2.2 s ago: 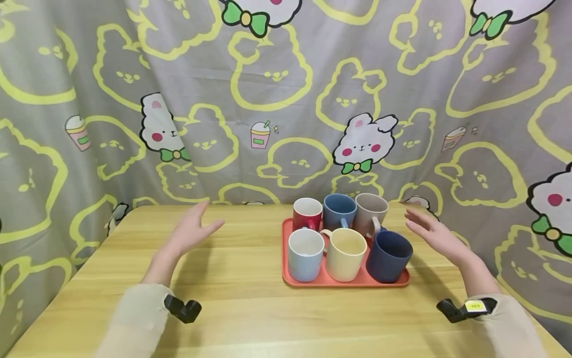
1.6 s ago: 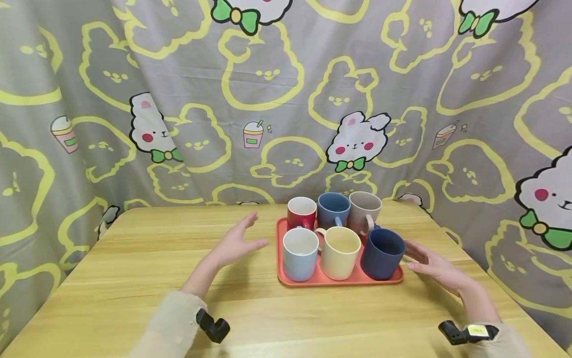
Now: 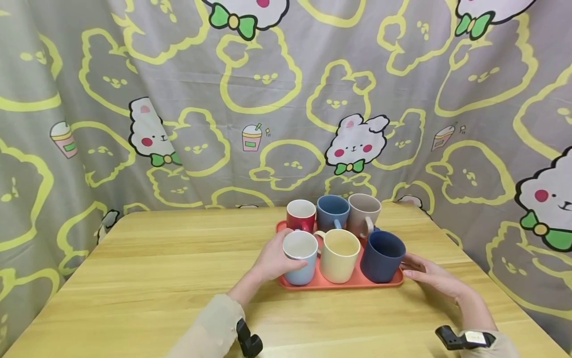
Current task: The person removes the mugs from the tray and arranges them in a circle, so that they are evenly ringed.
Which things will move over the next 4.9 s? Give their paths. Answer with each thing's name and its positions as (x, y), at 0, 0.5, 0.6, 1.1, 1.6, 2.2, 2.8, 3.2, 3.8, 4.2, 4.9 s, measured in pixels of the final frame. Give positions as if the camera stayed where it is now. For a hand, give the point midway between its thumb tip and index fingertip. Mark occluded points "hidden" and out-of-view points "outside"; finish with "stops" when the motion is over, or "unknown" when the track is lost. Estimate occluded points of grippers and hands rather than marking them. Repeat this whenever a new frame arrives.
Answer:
light blue mug with white interior: (300, 258) (297, 254) (293, 252) (258, 237) (226, 230) (215, 228) (211, 228) stops
left hand: (303, 250) (300, 242) (296, 239) (259, 226) (225, 220) (213, 218) (206, 217) (204, 215) (266, 223) (313, 241) (342, 248)

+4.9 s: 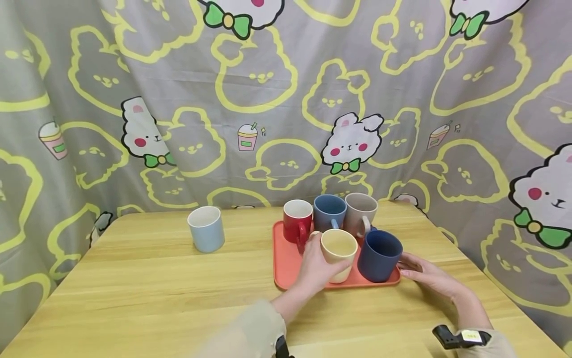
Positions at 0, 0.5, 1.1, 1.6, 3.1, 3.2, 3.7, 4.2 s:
pale yellow mug: (338, 256) (338, 256) (337, 257) (326, 253) (165, 253) (161, 252) (162, 243) (167, 243)
left hand: (339, 247) (341, 246) (342, 248) (330, 243) (162, 242) (157, 240) (157, 232) (161, 232)

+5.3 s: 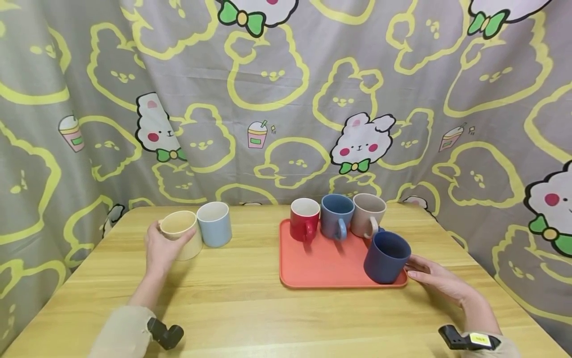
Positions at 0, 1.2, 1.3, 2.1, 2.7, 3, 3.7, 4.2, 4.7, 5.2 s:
navy blue mug: (387, 258) (387, 258) (387, 258) (387, 258) (389, 258) (388, 258) (386, 258) (387, 257) (359, 260) (309, 253)
left hand: (172, 226) (304, 234) (319, 236) (379, 246) (393, 251) (394, 250) (392, 248) (392, 247) (365, 252) (315, 244)

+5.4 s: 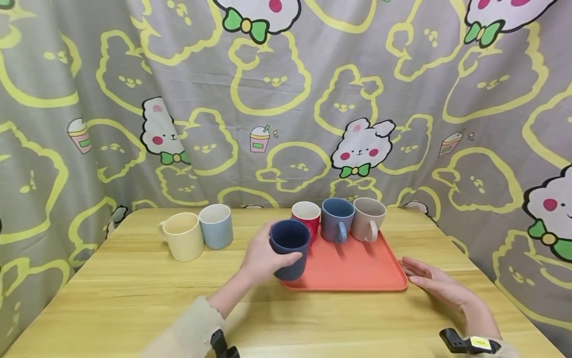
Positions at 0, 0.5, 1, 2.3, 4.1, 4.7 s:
navy blue mug: (290, 250) (258, 240) (250, 239) (245, 235) stops
left hand: (294, 239) (260, 231) (252, 230) (242, 229) (293, 222) (316, 235)

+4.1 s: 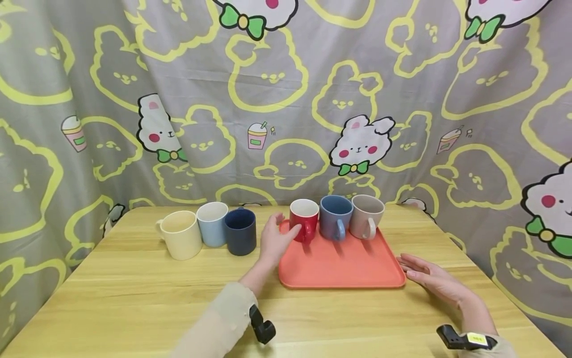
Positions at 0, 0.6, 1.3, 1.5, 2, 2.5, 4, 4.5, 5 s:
red mug with white interior: (304, 221) (304, 221) (302, 220) (301, 221) (299, 223) (266, 234) (166, 263) stops
left hand: (291, 220) (314, 233) (310, 234) (309, 234) (303, 243) (266, 261) (167, 290) stops

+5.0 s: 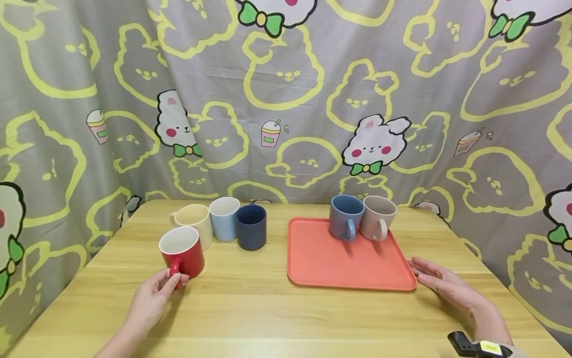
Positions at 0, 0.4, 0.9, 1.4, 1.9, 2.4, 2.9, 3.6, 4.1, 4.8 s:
steel blue mug: (346, 217) (346, 217) (346, 217) (346, 217) (346, 217) (346, 217) (346, 217) (346, 216) (343, 218) (316, 219)
left hand: (181, 277) (175, 275) (209, 257) (285, 241) (322, 226) (343, 228) (356, 231) (357, 231) (347, 235) (314, 242)

